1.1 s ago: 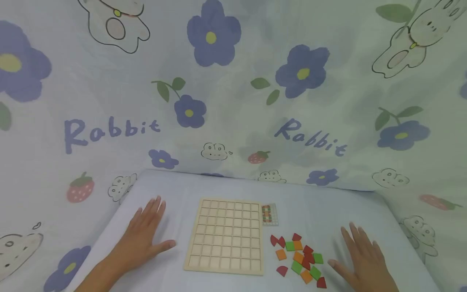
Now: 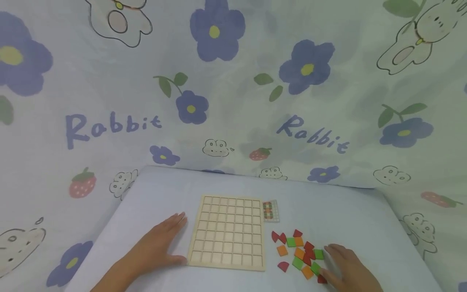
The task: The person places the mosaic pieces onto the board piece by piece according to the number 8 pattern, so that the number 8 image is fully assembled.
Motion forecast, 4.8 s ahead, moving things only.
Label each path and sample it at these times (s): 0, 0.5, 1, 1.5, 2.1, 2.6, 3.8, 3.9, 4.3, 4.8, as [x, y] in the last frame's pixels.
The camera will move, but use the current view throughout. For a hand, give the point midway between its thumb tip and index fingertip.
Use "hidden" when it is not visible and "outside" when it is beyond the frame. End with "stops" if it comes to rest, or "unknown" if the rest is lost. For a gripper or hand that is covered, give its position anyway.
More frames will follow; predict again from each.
red quarter-circle mosaic piece: [322, 279] [322, 276] [321, 280] [322, 281] [302, 257] [278, 229] [238, 202] stops
left hand: [178, 241] [185, 247] stops
right hand: [313, 265] [310, 278] [313, 286] [315, 286] [297, 262] [269, 231] [235, 204] [234, 204] [235, 204] [240, 199]

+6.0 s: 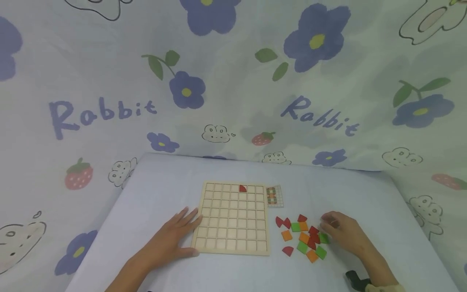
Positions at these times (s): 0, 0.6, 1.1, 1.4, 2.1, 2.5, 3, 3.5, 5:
orange square mosaic piece: [304, 226] [304, 226] [304, 227] [304, 227] [303, 224] [294, 206] [272, 190] [242, 185] [233, 188]
right hand: [314, 225] [299, 228] [298, 230] [299, 230] [300, 224] [293, 207] [269, 188] [239, 183] [225, 190]

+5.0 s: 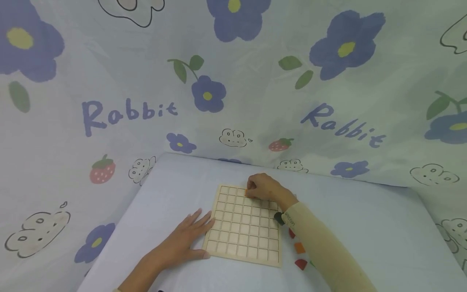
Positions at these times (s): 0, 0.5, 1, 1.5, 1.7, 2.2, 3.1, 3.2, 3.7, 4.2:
right hand: [239, 194] [240, 195] [241, 195] [255, 195] [263, 197] [295, 213] [320, 241] [320, 242] [318, 246] [320, 249]

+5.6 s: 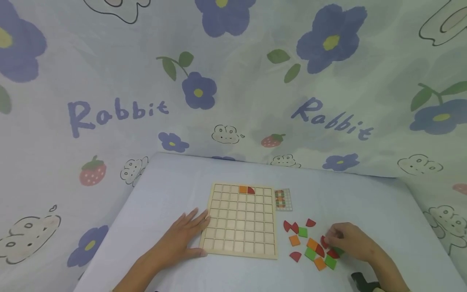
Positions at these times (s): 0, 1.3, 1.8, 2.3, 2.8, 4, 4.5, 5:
red quarter-circle mosaic piece: [324, 242] [258, 187] [237, 184] [233, 188] stops
right hand: [320, 243] [256, 188] [236, 186] [232, 189] [225, 188] [242, 190] [272, 208] [293, 223]

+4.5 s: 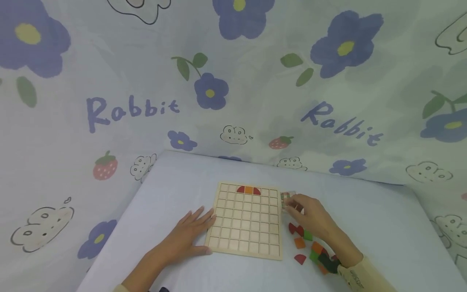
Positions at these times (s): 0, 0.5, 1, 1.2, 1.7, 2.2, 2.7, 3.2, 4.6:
red quarter-circle mosaic piece: hidden hidden [316, 225] [313, 224] [311, 223] [310, 223] stops
right hand: [279, 209] [299, 225] [310, 230] [310, 230] [307, 226] [307, 233] [301, 237] [302, 239] [301, 233]

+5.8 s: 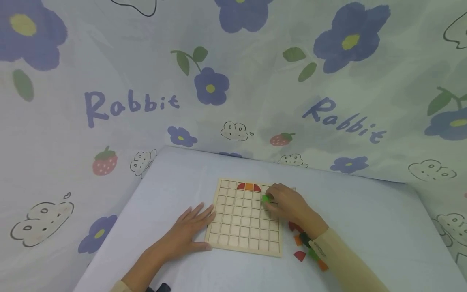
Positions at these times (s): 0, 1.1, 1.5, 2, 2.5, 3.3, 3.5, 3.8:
green square mosaic piece: [266, 199] [258, 195] stops
right hand: [258, 202] [250, 198] [249, 198] [252, 199] [262, 204] [282, 226] [285, 232] [295, 237]

